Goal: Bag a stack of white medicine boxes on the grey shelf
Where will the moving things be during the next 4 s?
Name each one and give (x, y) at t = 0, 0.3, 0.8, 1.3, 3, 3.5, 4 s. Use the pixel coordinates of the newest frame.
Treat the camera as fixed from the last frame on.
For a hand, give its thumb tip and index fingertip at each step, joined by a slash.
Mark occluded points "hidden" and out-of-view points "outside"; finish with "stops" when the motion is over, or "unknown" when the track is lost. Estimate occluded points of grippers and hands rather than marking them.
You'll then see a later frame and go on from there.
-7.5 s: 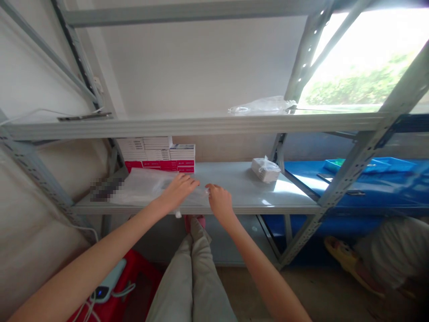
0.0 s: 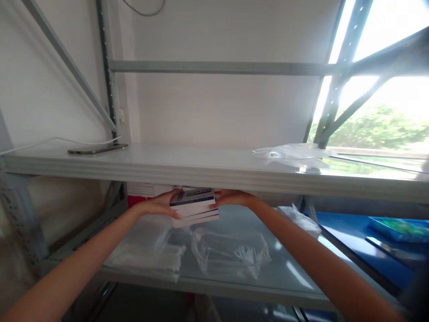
clear plastic bag: (228, 251) (228, 251) (228, 251) (228, 251) (230, 260) (228, 256) (226, 254)
stack of white and blue medicine boxes: (195, 207) (225, 231) (243, 242) (236, 240) (236, 257) stops
left hand: (181, 218)/(189, 194) (205, 239)/(213, 206) (225, 252)/(229, 219) (223, 254)/(222, 219) (212, 238)/(214, 238) (206, 238)/(206, 238) (204, 222)/(204, 223)

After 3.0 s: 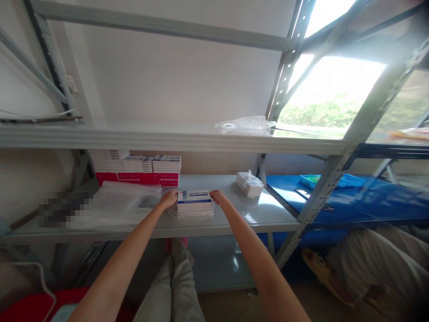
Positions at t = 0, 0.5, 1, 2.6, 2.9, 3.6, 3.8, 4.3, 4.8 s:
clear plastic bag: (194, 213) (194, 210) (191, 208) (191, 202) stops
left hand: (179, 199)/(182, 198) (175, 200)/(175, 199) (172, 188)/(173, 188) (193, 176)/(194, 177) (199, 181)/(200, 181) (188, 181)/(188, 181) (198, 193)/(196, 180) (190, 190)/(191, 190) (190, 191)/(192, 191)
right hand: (207, 193)/(207, 196) (210, 195)/(209, 196) (208, 187)/(208, 185) (184, 188)/(185, 180) unknown

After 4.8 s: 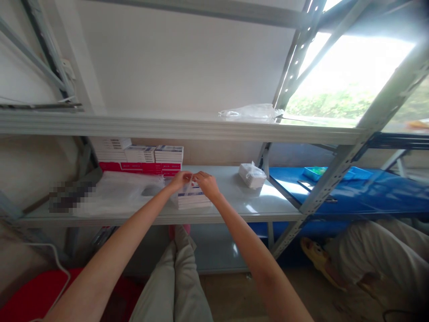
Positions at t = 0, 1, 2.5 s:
clear plastic bag: (192, 193) (192, 194) (195, 208)
stack of white and blue medicine boxes: (194, 196) (194, 196) (197, 211)
left hand: (192, 180)/(194, 180) (173, 176)/(182, 170) unknown
right hand: (193, 180)/(192, 180) (206, 199)/(210, 185) (194, 235)/(215, 212)

